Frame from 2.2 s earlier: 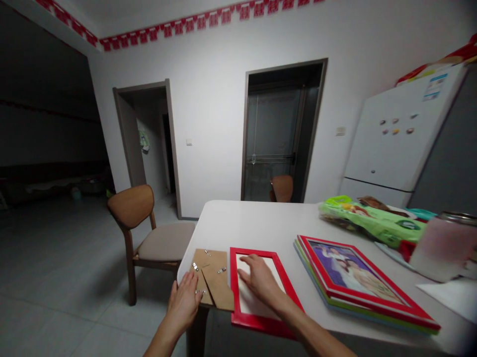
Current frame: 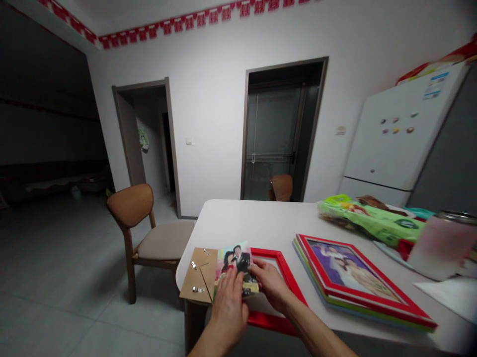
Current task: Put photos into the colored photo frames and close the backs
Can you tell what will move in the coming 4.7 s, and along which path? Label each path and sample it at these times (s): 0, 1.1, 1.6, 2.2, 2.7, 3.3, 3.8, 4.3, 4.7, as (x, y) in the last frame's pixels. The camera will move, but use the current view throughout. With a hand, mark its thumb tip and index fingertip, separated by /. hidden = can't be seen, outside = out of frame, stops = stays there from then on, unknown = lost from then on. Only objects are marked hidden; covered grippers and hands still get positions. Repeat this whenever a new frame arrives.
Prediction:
red photo frame: (269, 286) (269, 286) (269, 286) (265, 284) stops
brown cardboard frame backing: (201, 274) (201, 274) (201, 274) (201, 274) (205, 273) (260, 279) (260, 278) (263, 282) (263, 281)
photo of couple in red dress and dark suit: (236, 270) (270, 279) (268, 277) (263, 282) (264, 281) hidden hidden hidden hidden
left hand: (242, 303)/(244, 272) (252, 310)/(248, 281) (253, 314)/(247, 283) (252, 320)/(245, 284) (191, 302)/(195, 278) (260, 310)/(257, 295) (262, 317)/(259, 296) (266, 327)/(256, 298) (263, 328)/(255, 293)
right hand: (244, 264)/(238, 258) (281, 269)/(272, 261) (281, 267)/(273, 260) (273, 269)/(277, 262) (209, 296)/(209, 275) (282, 301)/(273, 285) (277, 290)/(270, 277) (279, 279)/(275, 281) (276, 293)/(267, 286)

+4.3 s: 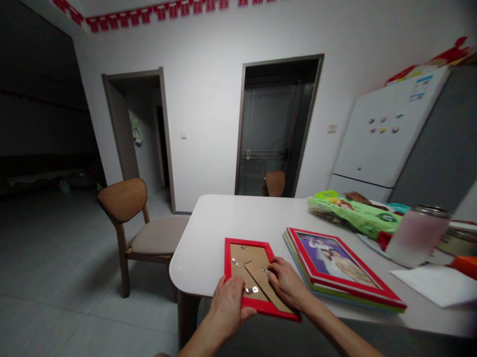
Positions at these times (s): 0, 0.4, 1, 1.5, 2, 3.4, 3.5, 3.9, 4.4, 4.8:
red photo frame: (255, 274) (254, 273) (253, 272) (252, 274) (255, 279) (331, 243) (338, 248) (338, 251) (272, 227) (251, 221)
photo of couple in red dress and dark suit: hidden hidden hidden hidden hidden (330, 242) (337, 245) (337, 247) (271, 225) (250, 219)
red frame with purple wedding photo: (334, 260) (334, 260) (334, 260) (334, 260) (334, 260) (334, 260) (334, 260) (345, 265) (274, 236) (252, 228)
stacked green and blue photo frames: (332, 275) (332, 275) (332, 275) (332, 275) (332, 275) (332, 275) (332, 275) (342, 281) (267, 248) (250, 241)
left hand: (256, 314)/(247, 288) (253, 316)/(246, 284) (253, 313)/(246, 288) (251, 319)/(246, 288) (253, 327)/(244, 288) (305, 248)/(289, 235) (319, 254)/(304, 242) (323, 260)/(310, 250) (247, 226)/(246, 225) (234, 225)/(233, 224)
right hand: (269, 270)/(265, 272) (266, 284)/(258, 277) (258, 303)/(249, 300) (240, 270)/(232, 269) (243, 252)/(241, 253) (359, 249)/(347, 240) (362, 250)/(350, 244) (374, 261)/(362, 260) (293, 240)/(287, 236) (270, 228)/(266, 225)

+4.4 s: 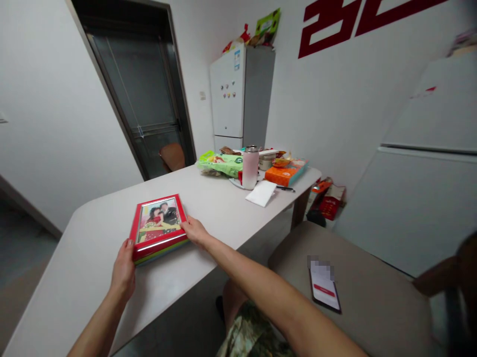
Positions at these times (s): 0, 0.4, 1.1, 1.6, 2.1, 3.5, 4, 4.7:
red photo frame: (160, 221) (134, 229) (11, 342) (11, 342) (115, 242) (150, 313) (152, 302) (151, 305)
brown cardboard frame backing: hidden hidden hidden hidden hidden (155, 307) (155, 296) (155, 299)
photo of couple in red dress and dark suit: (159, 219) (133, 227) (23, 322) (91, 260) (114, 240) hidden hidden hidden
red frame with purple wedding photo: (161, 233) (130, 241) hidden hidden outside stops
stacked green and blue photo frames: (162, 247) (139, 253) (87, 297) stops
left hand: (126, 241)/(131, 236) (107, 250)/(110, 247) outside outside/(31, 287) unknown
right hand: (182, 224)/(178, 221) (157, 224)/(156, 221) (30, 275)/(54, 189) (72, 218)/(82, 269) (132, 261)/(127, 250) (178, 274)/(172, 263) (176, 273)/(168, 269) (159, 269)/(155, 263)

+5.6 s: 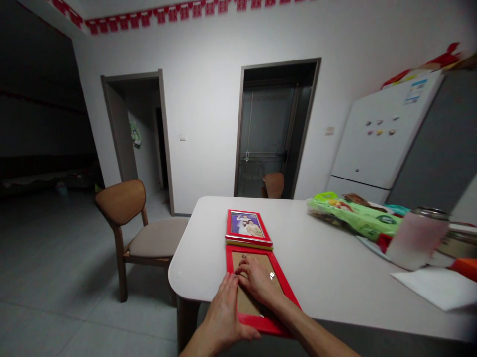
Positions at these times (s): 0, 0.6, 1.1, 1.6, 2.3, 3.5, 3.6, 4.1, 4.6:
red photo frame: (258, 284) (259, 286) (262, 288) (265, 290) (266, 286) (270, 296) stops
brown cardboard frame backing: (258, 283) (257, 285) (257, 284) (215, 273) (199, 275) (195, 275) stops
photo of couple in red dress and dark suit: hidden hidden hidden hidden hidden (231, 282) (231, 283) (230, 281) (248, 263)
left hand: (257, 343)/(238, 278) (259, 343)/(239, 279) (259, 333)/(239, 277) (200, 267)/(195, 257) (222, 286)/(217, 261) (210, 298)/(207, 279) (211, 300)/(209, 281) (225, 311)/(237, 288) (227, 265)/(231, 259)
right hand: (238, 276)/(236, 275) (267, 312)/(259, 310) (268, 288)/(259, 274) (270, 273)/(268, 261) (287, 278)/(288, 259) (289, 279)/(288, 271) (289, 279)/(288, 272) (270, 282)/(267, 268) (261, 273)/(251, 271)

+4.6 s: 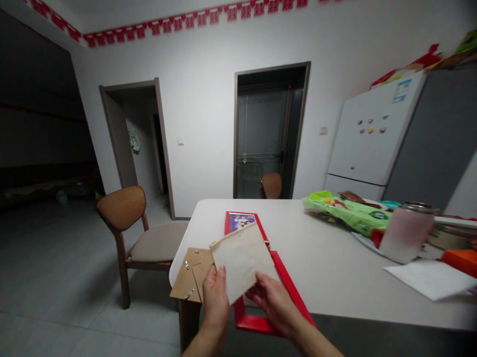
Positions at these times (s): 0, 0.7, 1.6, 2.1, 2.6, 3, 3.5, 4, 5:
red photo frame: (268, 292) (268, 292) (261, 286) stops
brown cardboard frame backing: (194, 274) (194, 274) (194, 274) (199, 273) (256, 284) stops
photo of couple in red dress and dark suit: (243, 261) (265, 283) (259, 284) (330, 269) stops
left hand: (224, 264)/(228, 258) (257, 326)/(249, 289) (244, 336)/(234, 286) (190, 300)/(191, 277) (258, 323)/(250, 292) (258, 317)/(251, 294) (264, 331)/(251, 294) (262, 332)/(250, 294) (262, 340)/(252, 296)
right hand: (256, 271)/(248, 269) (275, 269)/(265, 264) (264, 273)/(261, 263) (209, 296)/(206, 271) (286, 311)/(272, 287) (277, 305)/(270, 289) (274, 281)/(273, 281) (269, 318)/(255, 307) (247, 285)/(238, 284)

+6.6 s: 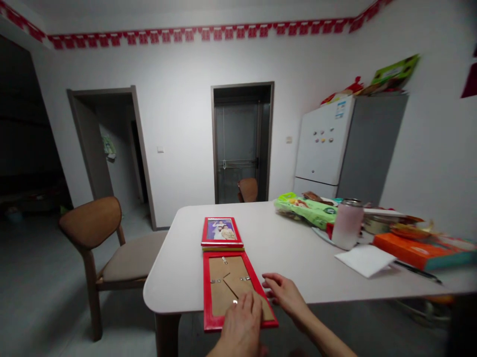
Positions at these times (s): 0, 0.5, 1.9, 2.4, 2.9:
red photo frame: (234, 285) (258, 257) (288, 261) stops
red frame with purple wedding photo: (221, 230) (221, 230) (220, 229) (216, 254) (231, 290)
left hand: (261, 335)/(260, 296) (253, 282)/(252, 255) unknown
right hand: (265, 280)/(261, 277) (260, 291)/(250, 297) (224, 249)/(220, 238) (222, 257)/(222, 243) (250, 276)/(241, 269)

